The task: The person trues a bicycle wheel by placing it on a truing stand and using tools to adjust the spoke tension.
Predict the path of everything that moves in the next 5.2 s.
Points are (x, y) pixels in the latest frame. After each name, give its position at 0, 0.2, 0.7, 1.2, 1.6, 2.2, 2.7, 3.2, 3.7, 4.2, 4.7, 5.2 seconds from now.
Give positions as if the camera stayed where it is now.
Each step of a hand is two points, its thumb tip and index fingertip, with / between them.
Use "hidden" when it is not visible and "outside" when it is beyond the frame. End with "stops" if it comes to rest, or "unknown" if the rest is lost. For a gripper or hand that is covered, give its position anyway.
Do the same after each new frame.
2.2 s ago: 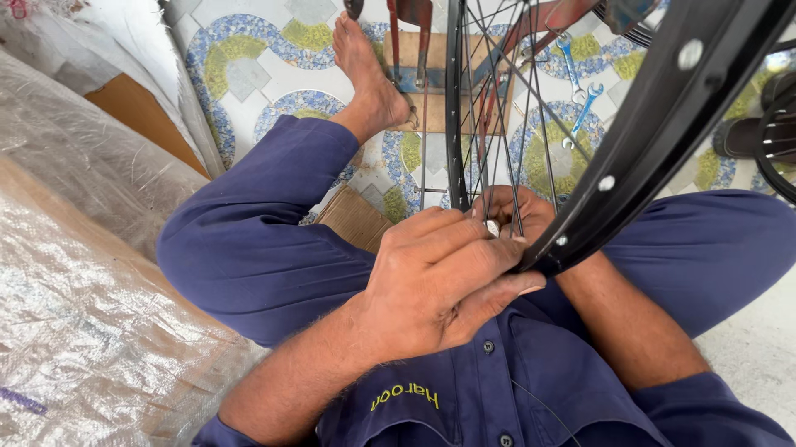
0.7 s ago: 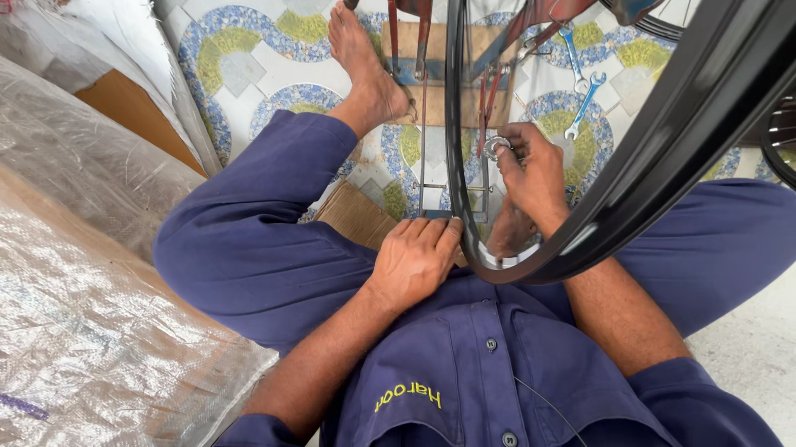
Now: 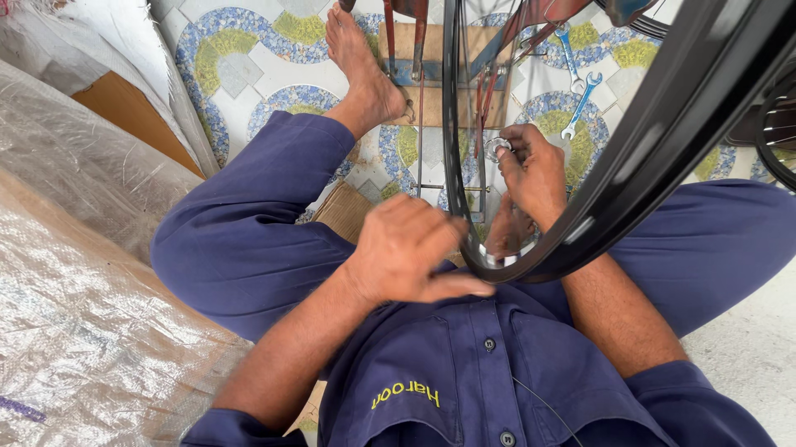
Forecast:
black spoked bicycle wheel: (591, 130) (594, 129) (592, 130) (595, 127) (589, 128) (592, 128) (584, 108) (601, 119) (593, 116) (592, 126) (594, 126) (603, 134)
round silver spoke wrench: (500, 148) (508, 147) (502, 145) (476, 171) (469, 171) (465, 171) (465, 173) (464, 175) (487, 130) (493, 135) (496, 134) (498, 130)
left hand: (478, 290)/(455, 235) (474, 275)/(469, 250) (479, 274)/(474, 247) (474, 277)/(473, 250) (480, 278)/(475, 251) (482, 281)/(476, 252) (590, 248)/(545, 220) (485, 282)/(480, 251) (515, 284)/(495, 258) (461, 253)/(461, 224) (465, 164)/(447, 122) (476, 222)/(506, 197)
right hand: (503, 149)/(506, 133) (501, 154)/(504, 137) (501, 151)/(504, 134) (485, 175)/(479, 154) (464, 180)/(472, 166) (442, 177)/(474, 164) (501, 234)/(484, 225) (456, 190)/(469, 169) (494, 137)/(492, 123) (501, 137)/(500, 123) (503, 138)/(505, 123) (505, 129)/(510, 111)

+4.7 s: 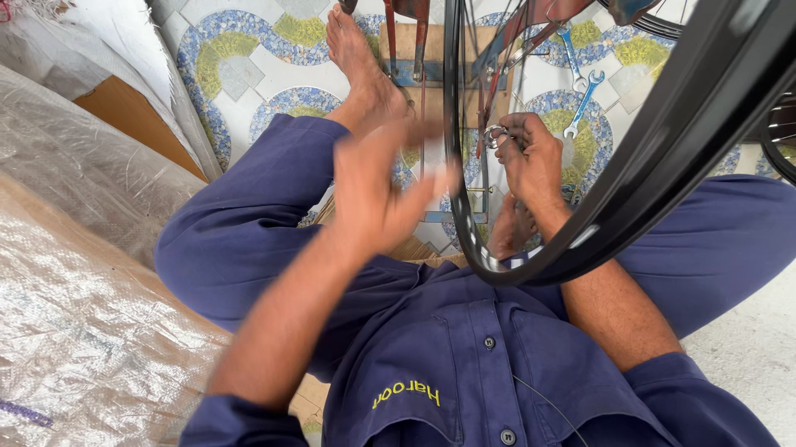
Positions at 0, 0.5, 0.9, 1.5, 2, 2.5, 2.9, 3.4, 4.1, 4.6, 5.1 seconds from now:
round silver spoke wrench: (496, 135) (498, 131) (499, 134) (495, 137) (494, 138) (492, 134) (492, 137) (488, 141) (464, 177) (467, 173) (465, 190)
left hand: (461, 172)/(442, 129) (472, 230)/(504, 202) (408, 162)/(399, 167) (414, 180)/(406, 178) (420, 184)/(410, 179) (414, 181)/(412, 183) (414, 186)/(411, 180) (458, 260)/(460, 228) (457, 252)/(458, 223) (467, 272)/(463, 241) (468, 169)/(473, 155)
right hand: (504, 138)/(505, 123) (505, 130)/(510, 112) (506, 136)/(506, 123) (501, 138)/(503, 126) (499, 139)/(501, 125) (497, 138)/(500, 125) (496, 141)/(498, 128) (494, 142)/(497, 129) (472, 178)/(464, 162) (471, 178)/(472, 160) (469, 191)/(470, 179)

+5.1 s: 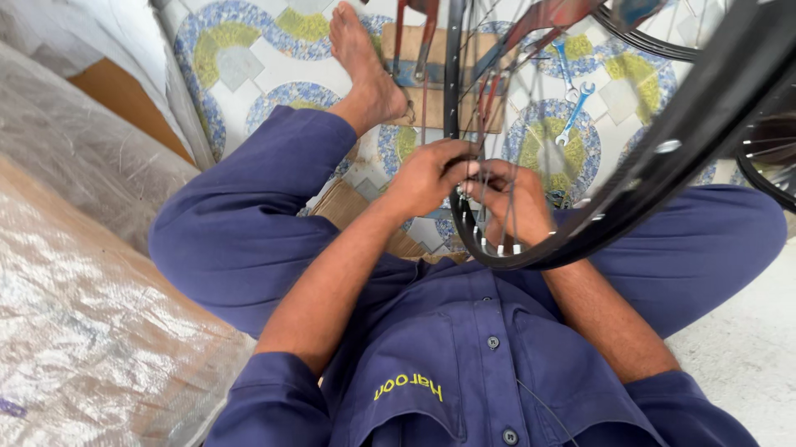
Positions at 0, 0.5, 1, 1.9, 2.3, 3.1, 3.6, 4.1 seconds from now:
black spoked bicycle wheel: (597, 124) (595, 126) (603, 125) (593, 120) (585, 124) (581, 137) stops
round silver spoke wrench: (465, 189) hidden hidden (483, 190) (477, 166) (468, 186) (466, 184) (474, 191)
left hand: (472, 167)/(476, 154) (475, 191)/(482, 166) (479, 185)/(469, 155) (469, 177)/(458, 172) (485, 177)/(481, 164) (472, 172)/(470, 159) (470, 173)/(469, 160) (473, 203)/(474, 181)
right hand: (469, 190)/(470, 179) (476, 191)/(475, 178) (476, 239)/(479, 218) (472, 195)/(480, 173) (481, 172)/(477, 156) (478, 189)/(472, 179) (471, 187)/(471, 182) (481, 221)/(483, 205)

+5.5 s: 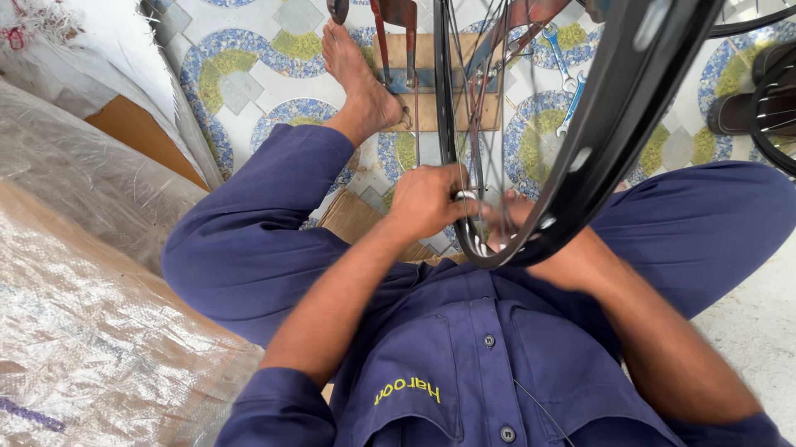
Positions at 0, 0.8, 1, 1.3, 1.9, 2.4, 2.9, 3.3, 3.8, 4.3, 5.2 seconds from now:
round silver spoke wrench: hidden (471, 159) (495, 142) (496, 140) (496, 140) (494, 141) (499, 146) (498, 144) (494, 144) (493, 143) (486, 145)
left hand: (481, 210)/(456, 192) (493, 261)/(474, 209) (503, 271)/(483, 243) (455, 251)/(451, 220) (455, 253)/(453, 221) (505, 278)/(479, 239) (448, 245)/(440, 221) (424, 225)/(419, 208) (409, 185)/(403, 190) (412, 212)/(412, 186) (450, 251)/(449, 218)
right hand: (496, 246)/(501, 226) (470, 170)/(476, 156) (499, 145)/(489, 129) (506, 140)/(494, 123) (488, 146)/(488, 128) (486, 147)/(488, 125) (491, 152)/(491, 133) (488, 150)/(488, 131) (486, 150)/(487, 129) (485, 152)/(487, 131) (479, 154)/(478, 133)

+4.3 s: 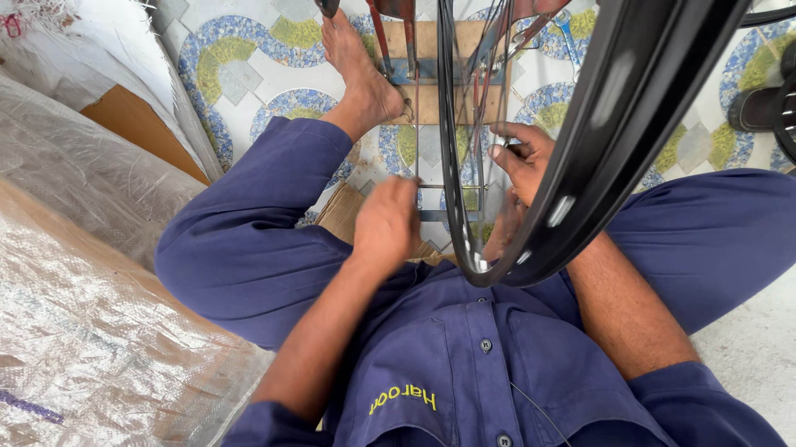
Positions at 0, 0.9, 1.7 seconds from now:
left hand: (416, 214)/(417, 188) (454, 256)/(454, 224) (455, 257)/(453, 227)

